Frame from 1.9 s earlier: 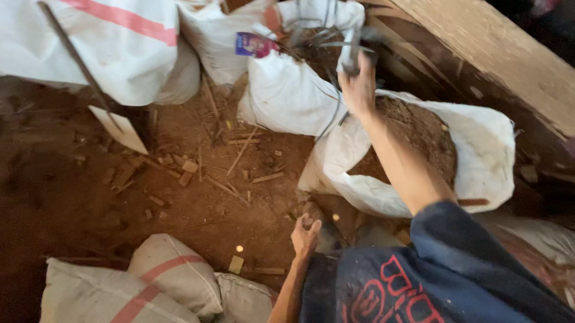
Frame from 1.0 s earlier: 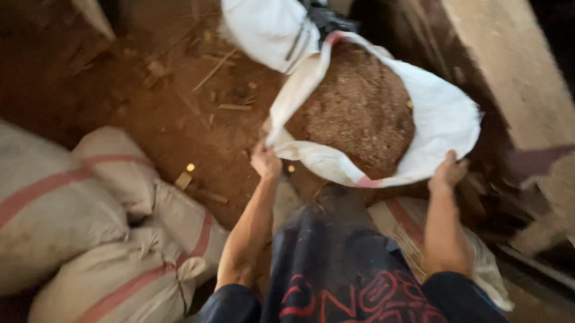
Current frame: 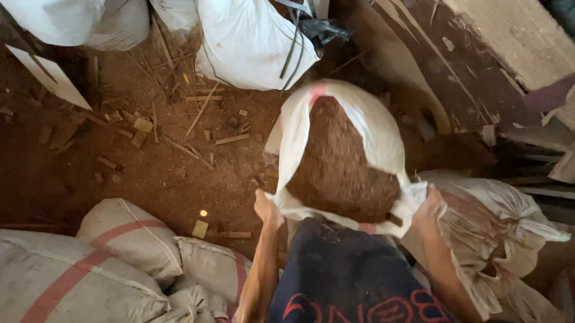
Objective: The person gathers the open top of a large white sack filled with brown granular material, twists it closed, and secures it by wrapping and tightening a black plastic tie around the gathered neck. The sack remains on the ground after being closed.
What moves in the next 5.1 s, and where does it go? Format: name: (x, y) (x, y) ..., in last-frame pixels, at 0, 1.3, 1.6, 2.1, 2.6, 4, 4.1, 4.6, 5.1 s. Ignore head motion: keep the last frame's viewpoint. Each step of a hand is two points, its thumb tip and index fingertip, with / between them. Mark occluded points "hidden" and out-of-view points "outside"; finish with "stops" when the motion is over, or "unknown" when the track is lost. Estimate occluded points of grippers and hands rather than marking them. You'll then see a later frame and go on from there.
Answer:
white woven sack of brown sawdust: (340, 157) (358, 163) (368, 154) (355, 145) (366, 139) (312, 211) (295, 211) (244, 206) (231, 200)
left hand: (259, 188)/(271, 192) (299, 183)/(297, 187) (309, 146)/(302, 153) (287, 174)/(271, 175) (271, 167)/(276, 168) (229, 260)/(241, 267) (217, 273)/(228, 281) (180, 256)/(188, 255) (166, 270)/(179, 264)
right hand: (432, 182)/(424, 182) (448, 173)/(439, 173) (448, 146)/(437, 150) (471, 145)/(465, 141) (485, 143)/(497, 141) (443, 207)/(438, 218) (441, 213)/(435, 224) (326, 160)/(319, 162) (332, 153)/(327, 151)

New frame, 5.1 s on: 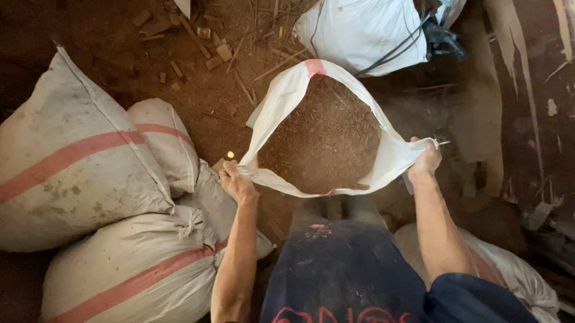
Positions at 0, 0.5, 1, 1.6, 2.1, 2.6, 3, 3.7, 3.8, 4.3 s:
white woven sack of brown sawdust: (323, 130) (318, 130) (314, 136) (322, 127) (323, 106) (318, 117) (298, 119) (277, 127) (274, 125) (302, 126)
left hand: (227, 162)/(236, 165) (211, 162)/(225, 165) (235, 173)/(243, 177) (244, 153)/(250, 160) (260, 154)/(246, 154) (239, 141)/(244, 145) (247, 164)/(252, 172) (270, 158)/(271, 163) (261, 165)/(259, 169) (258, 143)/(252, 139)
right hand: (429, 141)/(424, 137) (442, 129)/(431, 118) (427, 152)/(421, 161) (421, 101)/(417, 104) (441, 86)/(437, 84) (356, 133)/(368, 108) (265, 161)/(263, 155) (271, 168)/(276, 165) (272, 162)/(277, 161) (333, 94)/(338, 92)

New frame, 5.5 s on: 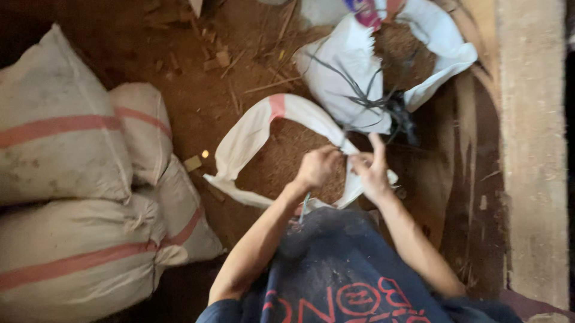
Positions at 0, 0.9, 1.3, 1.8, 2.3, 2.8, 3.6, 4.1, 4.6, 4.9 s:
white woven sack of brown sawdust: (283, 151) (284, 166) (285, 155) (278, 159) (267, 167) (264, 161) (287, 164) (285, 168) (281, 167) (287, 166)
black plastic tie strip: (328, 161) (326, 161) (325, 161) (304, 194) (198, 202) (204, 198) (223, 177) (228, 190) (229, 189) (235, 190)
left hand: (335, 154)/(337, 152) (208, 176)/(216, 167) (271, 188)/(272, 189) (233, 182)/(201, 165) (191, 202)/(197, 198) (227, 177)/(238, 193) (231, 192)/(230, 192) (231, 196)/(231, 194) (237, 188)/(240, 193) (238, 189)/(239, 194)
right hand: (352, 159)/(363, 138) (302, 142)/(295, 153) (390, 110)/(374, 112) (321, 135)/(324, 135) (208, 203)/(207, 191) (204, 205)/(207, 202) (228, 182)/(226, 179) (228, 189)/(221, 183) (224, 202)/(226, 190) (241, 193)/(242, 191)

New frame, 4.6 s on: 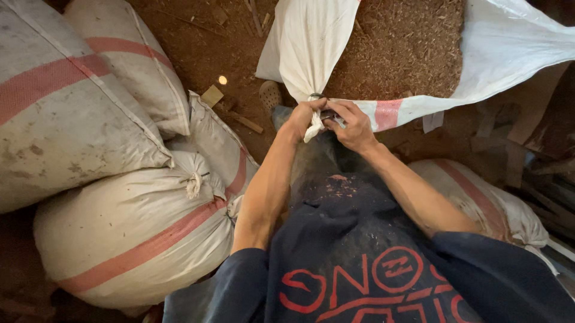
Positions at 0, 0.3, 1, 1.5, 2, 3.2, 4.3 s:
white woven sack of brown sawdust: (400, 54) (401, 51) (396, 39) (388, 34) (392, 33) (392, 41) (379, 29)
black plastic tie strip: (322, 104) (325, 103) (332, 95) (330, 87) (338, 98) (333, 97) (337, 93)
left hand: (323, 100)/(329, 105) (324, 101)/(327, 107) (325, 94)/(323, 89) (325, 87)/(322, 81) (337, 95)/(327, 83) (303, 78)/(299, 79) (324, 75)/(328, 73)
right hand: (329, 121)/(330, 105) (341, 104)/(340, 101) (340, 77)/(342, 81) (336, 88)/(333, 87) (338, 82)/(336, 88) (348, 106)/(352, 113) (347, 103)/(356, 115)

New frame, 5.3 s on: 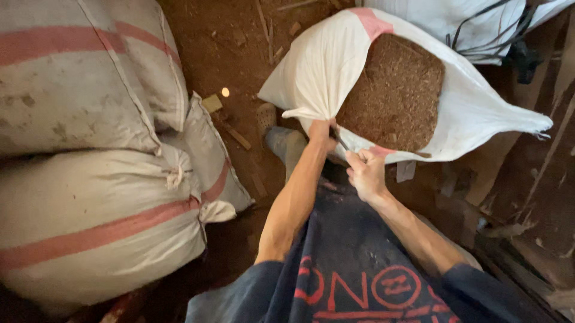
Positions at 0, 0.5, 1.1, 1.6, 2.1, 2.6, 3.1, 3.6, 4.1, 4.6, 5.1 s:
white woven sack of brown sawdust: (385, 88) (396, 94) (396, 105) (390, 98) (391, 98) (388, 98) (391, 102) (397, 103) (387, 101) (395, 92) (390, 96)
black plastic tie strip: (340, 140) (349, 125) (339, 129) (343, 128) (333, 124) (327, 128) (328, 129) (325, 128) (332, 130) stops
left hand: (329, 119)/(328, 119) (326, 128)/(325, 122) (318, 130)/(316, 121) (332, 129)/(329, 127) (323, 126)/(328, 122) (324, 129)/(325, 123) (326, 128)/(327, 124) (323, 126)/(322, 116) (322, 132)/(320, 136) (326, 134)/(323, 118) (330, 132)/(329, 125)
right hand: (348, 155)/(362, 169) (362, 123)/(372, 128) (321, 139)/(323, 130) (323, 139)/(325, 135) (329, 132)/(331, 127) (332, 124)/(334, 124) (328, 132)/(326, 130) (329, 132)/(329, 130) (342, 132)/(342, 132) (349, 130)/(343, 137) (338, 134)/(341, 153)

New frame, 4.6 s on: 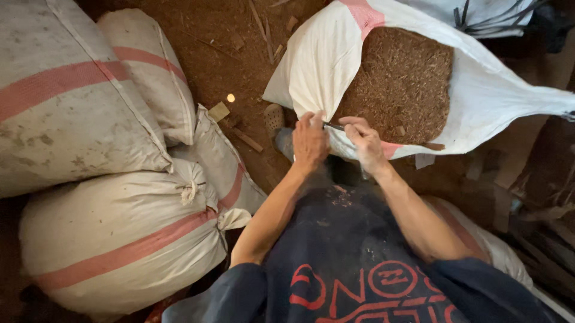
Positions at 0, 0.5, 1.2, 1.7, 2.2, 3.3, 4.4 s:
white woven sack of brown sawdust: (394, 79) (390, 82) (401, 101) (395, 94) (347, 65) (355, 67) (360, 66)
black plastic tie strip: (334, 126) (336, 128) (399, 137) (415, 153) (400, 144) (365, 145) (357, 145)
left hand: (327, 130)/(322, 115) (332, 126)/(330, 119) (355, 122)/(347, 123) (381, 135)/(376, 124) (327, 140)/(320, 131) (334, 146)/(326, 152) (339, 148)/(330, 148)
right hand: (348, 126)/(343, 133) (337, 130)/(343, 150) (433, 136)/(440, 140) (376, 148)/(371, 146) (369, 152)/(361, 149) (347, 155)/(341, 152) (342, 151)/(339, 149)

